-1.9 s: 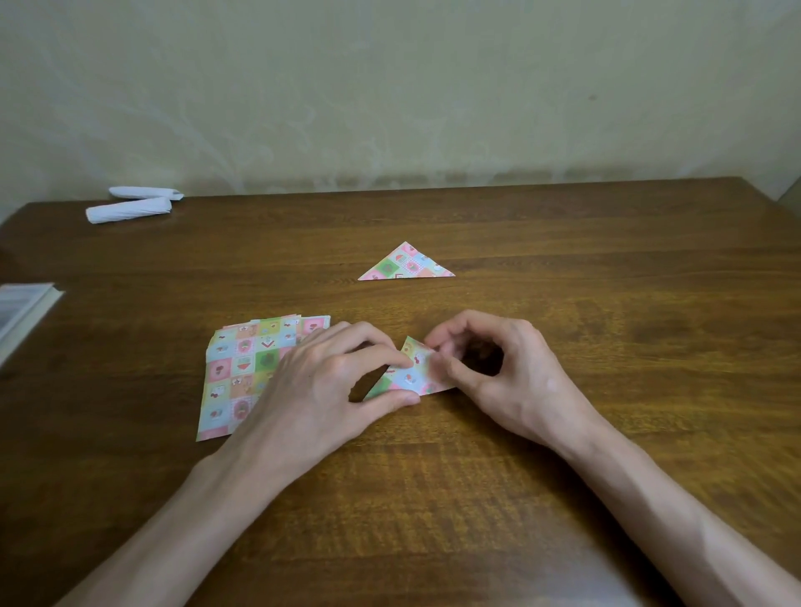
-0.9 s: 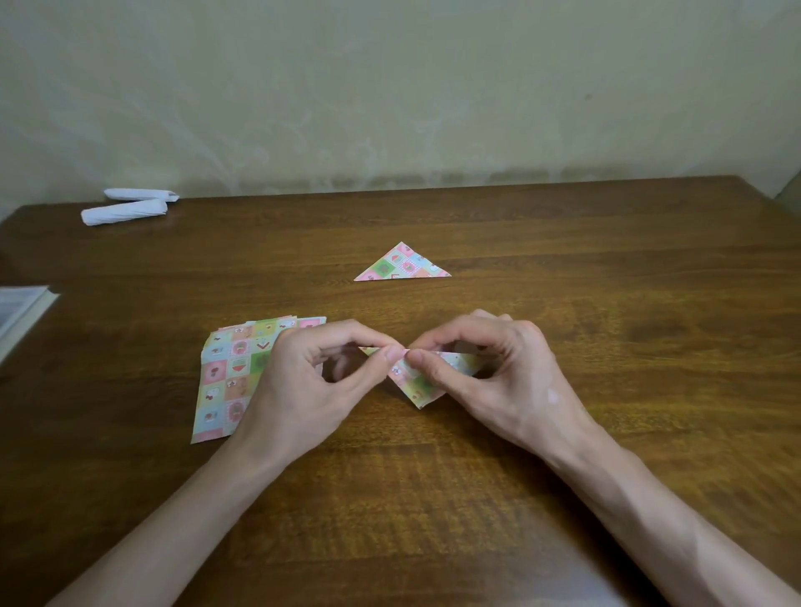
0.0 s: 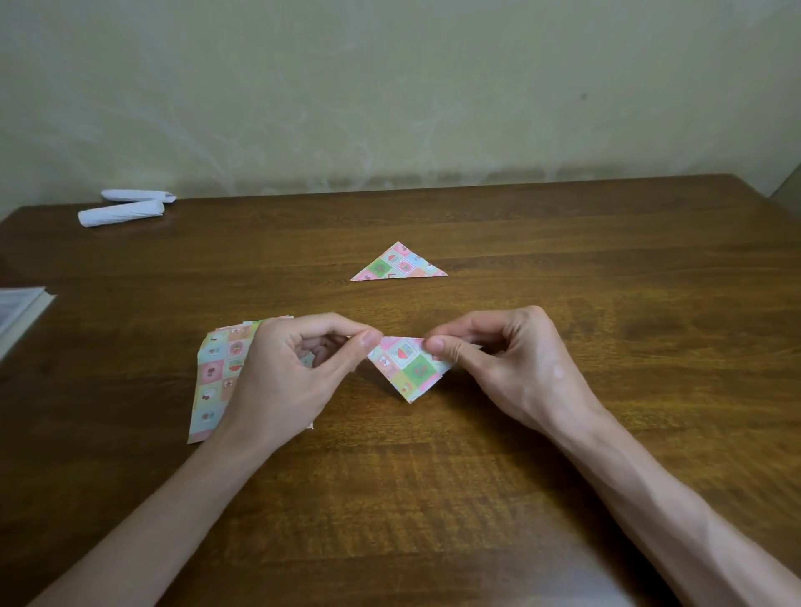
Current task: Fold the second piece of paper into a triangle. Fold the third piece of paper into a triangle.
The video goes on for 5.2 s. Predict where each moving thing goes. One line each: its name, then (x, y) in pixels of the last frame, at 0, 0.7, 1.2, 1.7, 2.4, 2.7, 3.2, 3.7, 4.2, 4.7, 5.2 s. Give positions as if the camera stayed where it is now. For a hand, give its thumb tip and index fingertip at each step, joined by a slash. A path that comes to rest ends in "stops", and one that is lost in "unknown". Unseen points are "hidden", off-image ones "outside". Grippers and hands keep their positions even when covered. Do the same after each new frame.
pastel patterned paper triangle: (411, 363) (405, 356) (399, 351) (403, 291) (394, 283) (375, 272) (377, 267) stops
pastel patterned paper with white back: (229, 375) (229, 375) (229, 375) (229, 375) (229, 375) (229, 375) (229, 375) (205, 384) (184, 367) (307, 327) (414, 372)
left hand: (374, 339)/(383, 333) (364, 333)/(372, 325) (381, 345)/(385, 327) (403, 310)/(401, 293) (344, 289)/(351, 274) (323, 293)/(332, 267) (258, 293)/(261, 266) (270, 374)/(260, 299) (254, 345)/(252, 295) (322, 311)/(332, 263) (369, 389)/(390, 386)
right hand: (431, 343)/(430, 346) (442, 334)/(440, 334) (438, 331)/(438, 338) (428, 331)/(432, 336) (424, 284)/(432, 288) (399, 271)/(409, 268) (401, 256)/(411, 252) (333, 315)/(335, 305) (335, 341)/(337, 328) (360, 346)/(369, 354) (465, 356)/(452, 347)

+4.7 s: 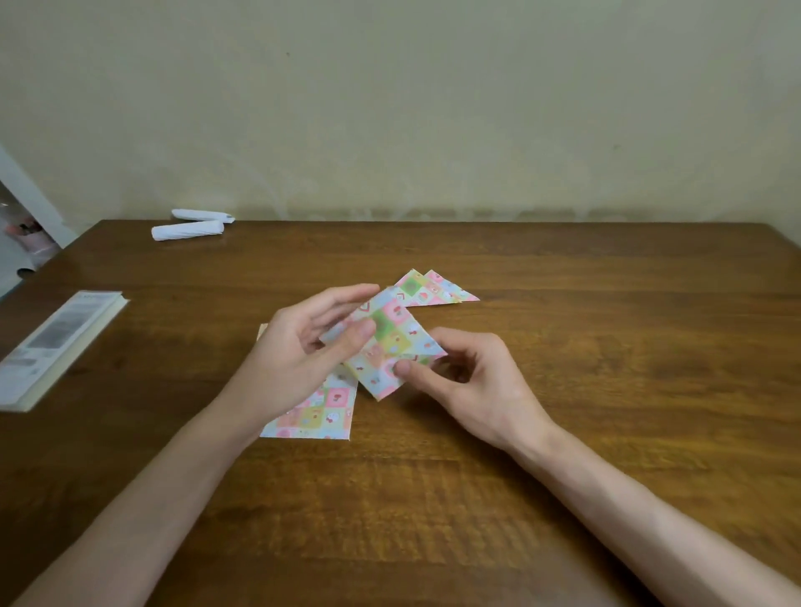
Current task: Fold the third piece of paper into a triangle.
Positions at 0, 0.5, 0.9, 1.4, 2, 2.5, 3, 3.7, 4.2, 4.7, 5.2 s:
pastel patterned paper with white back: (384, 343) (454, 390) (459, 391) (460, 383) (461, 386) (461, 386) (460, 386) (458, 385) stops
left hand: (372, 330)/(381, 288) (403, 405)/(424, 404) (413, 420)/(435, 407) (420, 400)/(425, 383) (422, 394)/(424, 379) (424, 400)/(425, 391) (425, 403)/(436, 395) (417, 413)/(427, 400) (410, 412)/(420, 402) (398, 419)/(413, 409) (399, 425)/(425, 393)
right hand: (401, 364)/(407, 372) (495, 381)/(483, 373) (491, 428)/(469, 397) (467, 400)/(484, 421) (467, 384)/(481, 397) (470, 385)/(478, 386) (469, 383)/(471, 379) (469, 385)/(465, 386) stops

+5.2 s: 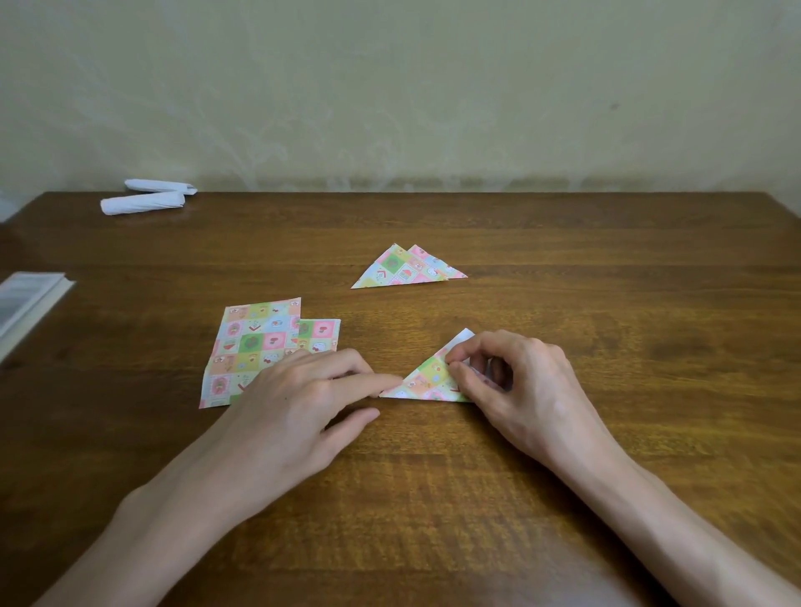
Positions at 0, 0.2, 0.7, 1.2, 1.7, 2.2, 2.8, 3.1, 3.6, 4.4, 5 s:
left hand: (379, 418)/(409, 381) (380, 422)/(411, 388) (369, 426)/(399, 390) (386, 428)/(412, 394) (381, 423)/(406, 398) (388, 425)/(405, 403) (403, 431)/(427, 387) (401, 431)/(428, 391) (397, 426)/(418, 397) (366, 425)/(397, 399) (378, 430)/(401, 402)
right hand: (458, 370)/(454, 374) (459, 370)/(454, 374) (457, 370)/(453, 372) (458, 370)/(454, 372) (459, 370)/(453, 372) (457, 369)/(451, 372) (454, 371)/(454, 373) (425, 389)/(459, 371) (417, 398)/(455, 367) (410, 398)/(457, 372) (401, 394)/(458, 371)

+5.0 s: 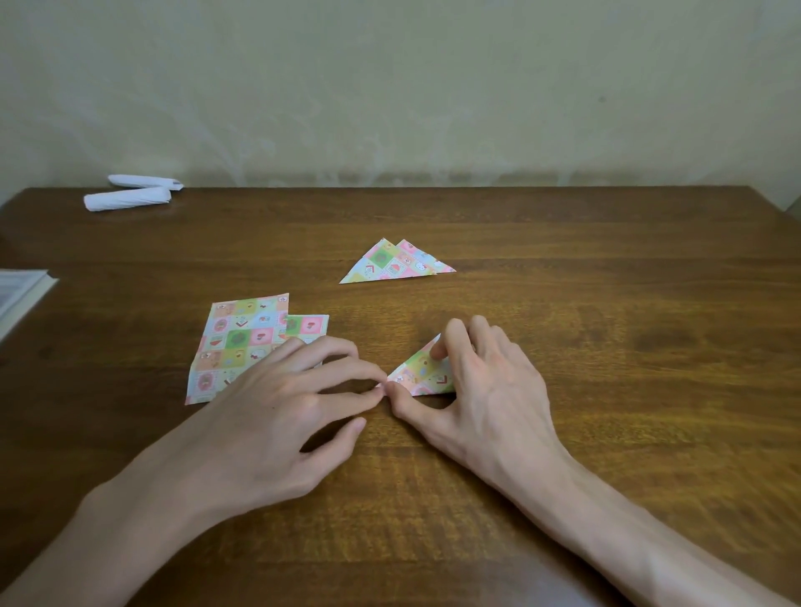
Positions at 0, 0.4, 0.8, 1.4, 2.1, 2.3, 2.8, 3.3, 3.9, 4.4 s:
pastel patterned paper with white back: (429, 372) (431, 371) (436, 368) (442, 366) (447, 363) (440, 355) stops
left hand: (365, 423)/(389, 395) (372, 428)/(403, 384) (380, 420)/(409, 390) (406, 433)/(431, 381) (413, 433)/(431, 391) (410, 430)/(428, 384) (416, 433)/(441, 382) (406, 422)/(440, 376) (419, 420)/(451, 374) (413, 427)/(447, 377)
right hand: (389, 388)/(446, 364) (402, 391)/(444, 364) (415, 391)/(443, 364) (429, 391)/(436, 353) (454, 383)/(448, 326) (448, 371)/(442, 324) (454, 379)/(456, 303) (467, 375)/(468, 295) (496, 375)/(474, 288) (453, 374)/(459, 301)

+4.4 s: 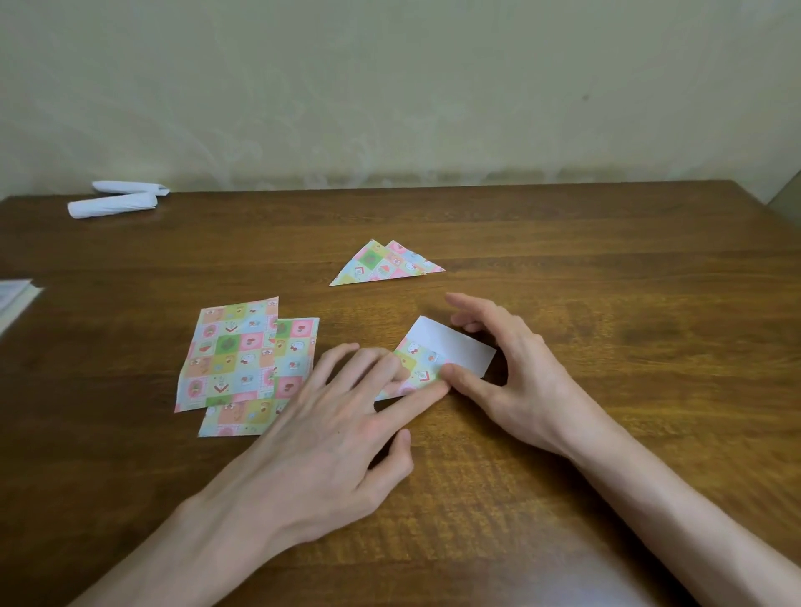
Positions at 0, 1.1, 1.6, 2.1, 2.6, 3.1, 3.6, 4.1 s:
pastel patterned paper with white back: (432, 355) (425, 354) (424, 353) (432, 361) (433, 362) (416, 364) stops
left hand: (404, 427)/(437, 376) (330, 422)/(382, 410) (323, 408)/(382, 407) (315, 406)/(370, 396) (366, 379)/(365, 360) (399, 419)/(416, 387) (389, 424)/(422, 386) (378, 440)/(420, 405)
right hand: (444, 373)/(448, 301) (389, 401)/(427, 308) (444, 371)/(448, 291) (478, 334)/(467, 306) (466, 353)/(456, 321) (457, 358)/(443, 366) (453, 422)/(440, 401) (442, 404)/(436, 397)

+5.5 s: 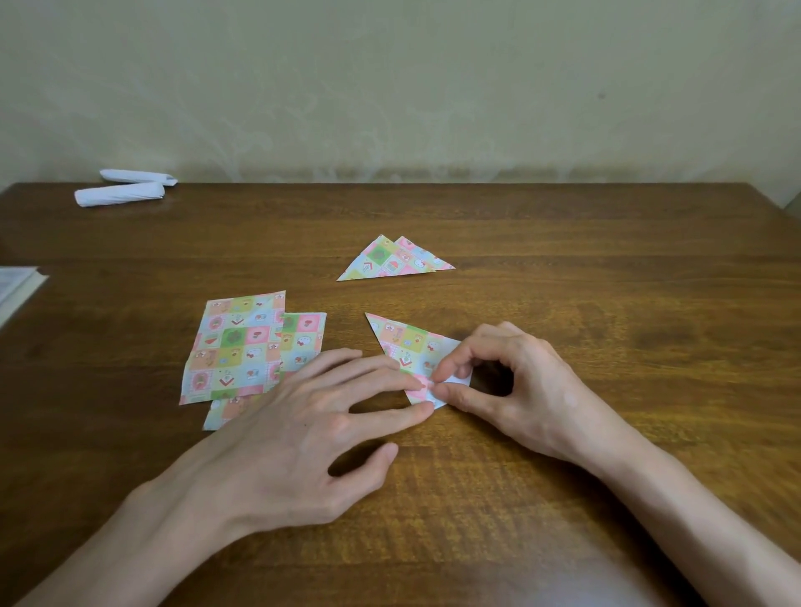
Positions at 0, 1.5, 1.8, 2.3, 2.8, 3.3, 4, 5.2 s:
pastel patterned paper with white back: (422, 358) (423, 358) (422, 358) (425, 359) (425, 359) (425, 359) (447, 377) (427, 371)
left hand: (397, 447)/(436, 405) (398, 448)/(431, 415) (397, 444)/(432, 414) (400, 444)/(435, 412) (407, 436)/(439, 407) (407, 434)/(436, 411) (415, 446)/(444, 424) (387, 374)/(412, 295)
right hand: (437, 393)/(442, 386) (433, 405)/(439, 389) (431, 403)/(437, 382) (442, 399)/(435, 357) (451, 394)/(436, 350) (460, 388)/(436, 347) (484, 357)/(465, 328) (444, 407)/(454, 308)

